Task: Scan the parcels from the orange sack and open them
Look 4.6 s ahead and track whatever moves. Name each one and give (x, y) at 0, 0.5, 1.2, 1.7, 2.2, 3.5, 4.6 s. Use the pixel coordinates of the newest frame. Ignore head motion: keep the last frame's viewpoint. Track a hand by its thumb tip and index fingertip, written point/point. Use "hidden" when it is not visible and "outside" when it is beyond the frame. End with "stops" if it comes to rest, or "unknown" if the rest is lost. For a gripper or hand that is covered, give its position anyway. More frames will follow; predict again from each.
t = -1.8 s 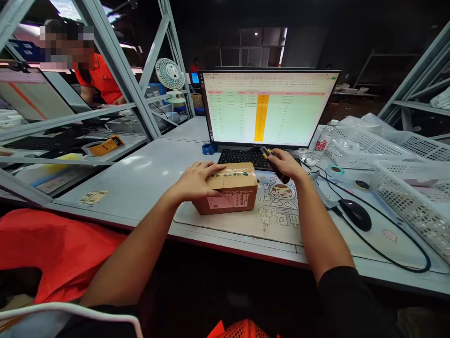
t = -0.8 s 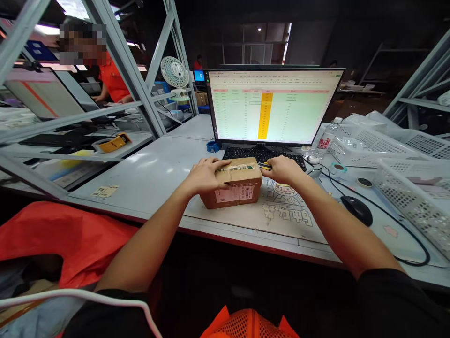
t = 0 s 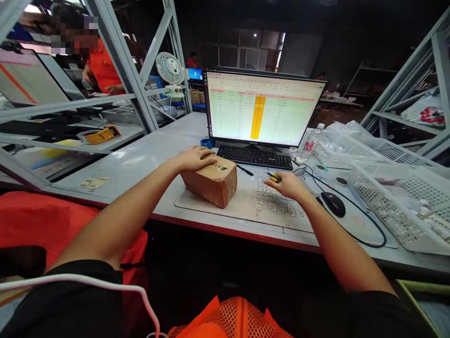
brown cardboard box: (218, 180) (213, 182) (214, 180) (211, 180) (211, 184) (215, 183) (242, 189)
yellow and black utility knife: (275, 177) (249, 169) (247, 170) (263, 163) (206, 144) (282, 197) hidden
right hand: (265, 180)/(274, 183) (245, 171)/(244, 160) (245, 175)/(250, 175) (262, 168)/(263, 163) (196, 155)/(195, 156) (283, 196)/(279, 190) (233, 172)/(229, 167)

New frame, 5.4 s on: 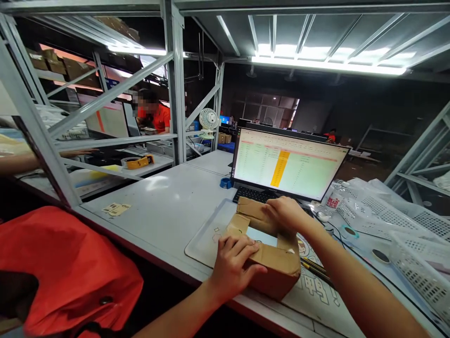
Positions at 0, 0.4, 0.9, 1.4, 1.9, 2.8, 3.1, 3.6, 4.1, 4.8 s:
brown cardboard box: (266, 252) (263, 257) (265, 259) (260, 256) (262, 255) (265, 261) (269, 253) (281, 262) (275, 254) (273, 256)
light blue and pink speaker box: (262, 238) (262, 238) (262, 238) (262, 238) (262, 238) (274, 243) (276, 231) (284, 255) (274, 254) (274, 246)
white paper strip: hidden hidden (296, 256) (296, 256) (296, 256) (316, 253) (328, 253) (368, 258) (277, 225) hidden
left hand: (266, 264)/(260, 249) (267, 245)/(259, 236) (244, 261)/(251, 263) (254, 249)/(273, 233) (258, 258)/(261, 234) (264, 254)/(262, 235) (264, 243)/(263, 222) (273, 267)/(271, 237) (241, 266)/(243, 238) (253, 255)/(249, 240)
right hand: (261, 210)/(267, 218) (253, 212)/(264, 225) (252, 213)/(263, 225) (255, 214)/(260, 226) (280, 205)/(276, 208) (315, 262)/(314, 251) (332, 253)/(330, 255) (357, 252)/(338, 247) (283, 238)/(296, 251) (295, 234)/(287, 237)

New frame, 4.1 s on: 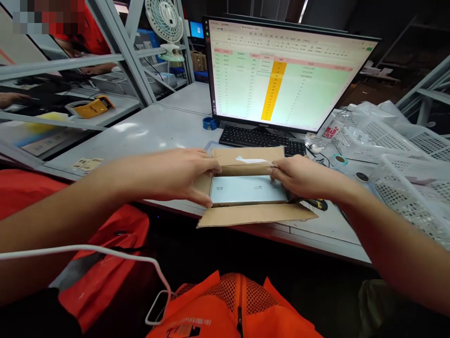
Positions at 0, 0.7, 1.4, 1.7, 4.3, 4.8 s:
brown cardboard box: (252, 190) (251, 190) (251, 203) (258, 210) hidden hidden
light blue and pink speaker box: (248, 190) (250, 183) (250, 182) (239, 179) hidden (215, 165)
left hand: (215, 203)/(220, 178) (230, 192)/(228, 178) (228, 187)/(226, 164) (209, 189)/(213, 164) unknown
right hand: (263, 174)/(276, 184) (279, 168)/(270, 172) (318, 150)/(304, 145) (321, 239)/(306, 184) unknown

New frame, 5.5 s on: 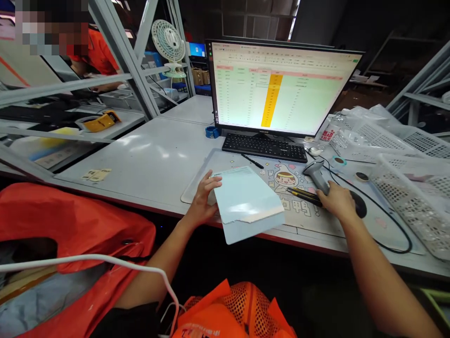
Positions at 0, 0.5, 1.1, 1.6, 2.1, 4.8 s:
light blue and pink speaker box: (246, 202) (267, 233) (245, 196) (229, 175) (230, 175) hidden
grey barcode scanner: (318, 177) (308, 165) (299, 163) (316, 176) stops
left hand: (224, 201)/(220, 185) (235, 211)/(249, 204) (227, 206)/(221, 185) (219, 194)/(208, 179) (219, 194)/(208, 181) (202, 137)/(203, 137)
right hand: (318, 188)/(329, 183) (309, 177)/(313, 177) (300, 172)/(304, 172) (286, 164)/(293, 159) (271, 156)/(278, 149) (324, 224)/(311, 220)

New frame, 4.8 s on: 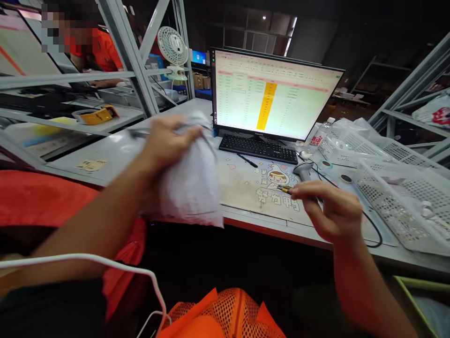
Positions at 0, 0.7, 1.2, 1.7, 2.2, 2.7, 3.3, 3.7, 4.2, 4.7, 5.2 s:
yellow and black utility knife: (286, 190) (286, 190) (286, 190) (286, 190) (286, 190) (286, 190) (286, 187) (286, 186) (283, 162) (248, 186) (298, 193)
grey barcode scanner: (304, 173) (303, 171) (300, 160) (265, 186) (304, 170) (310, 178) stops
grey plastic mailer parcel: (187, 174) (205, 191) (212, 191) (209, 193) (211, 192) (211, 191) (213, 192) (211, 193) (214, 161) (218, 170) (230, 192)
left hand: (203, 129)/(203, 131) (260, 207)/(252, 185) (265, 211)/(259, 189) (266, 214)/(264, 201) (224, 234)/(231, 192) (227, 228)/(229, 192) (221, 220)/(228, 191) (206, 216)/(226, 200) (186, 144)/(189, 141) (191, 156)/(194, 156) (222, 177)/(223, 167)
right hand: (306, 202)/(295, 197) (296, 178)/(308, 173) (296, 171)/(302, 175) (269, 201)/(271, 203) (302, 176)/(308, 172) (276, 166)/(280, 157) (267, 156)/(274, 150) (285, 188)/(286, 180) (281, 169)/(288, 154) (262, 196)/(250, 181) (299, 195)/(300, 185)

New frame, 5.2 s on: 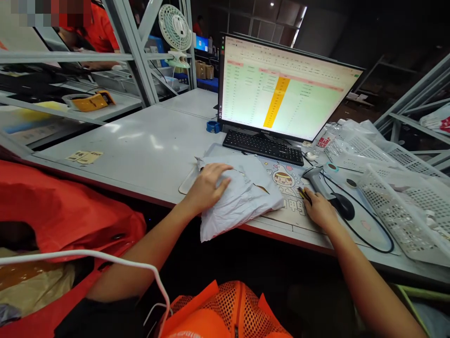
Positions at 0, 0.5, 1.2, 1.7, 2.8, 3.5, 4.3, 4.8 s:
yellow and black utility knife: (306, 197) (316, 205) stops
grey plastic mailer parcel: (238, 194) (232, 194) (230, 196) (231, 195) (232, 195) (235, 198) (245, 195) (227, 204)
left hand: (229, 178)/(230, 167) (246, 191)/(239, 193) (245, 193)/(248, 191) (244, 194)/(250, 190) (254, 193)/(250, 196) (254, 207)/(245, 210) (248, 248)/(237, 257) (201, 209)/(211, 188)
right hand: (305, 199)/(306, 188) (255, 185)/(247, 175) (255, 187)/(248, 179) (255, 188)/(249, 179) (250, 192)/(247, 176) (257, 177)/(251, 165) (266, 156)/(267, 156) (253, 172)/(258, 167)

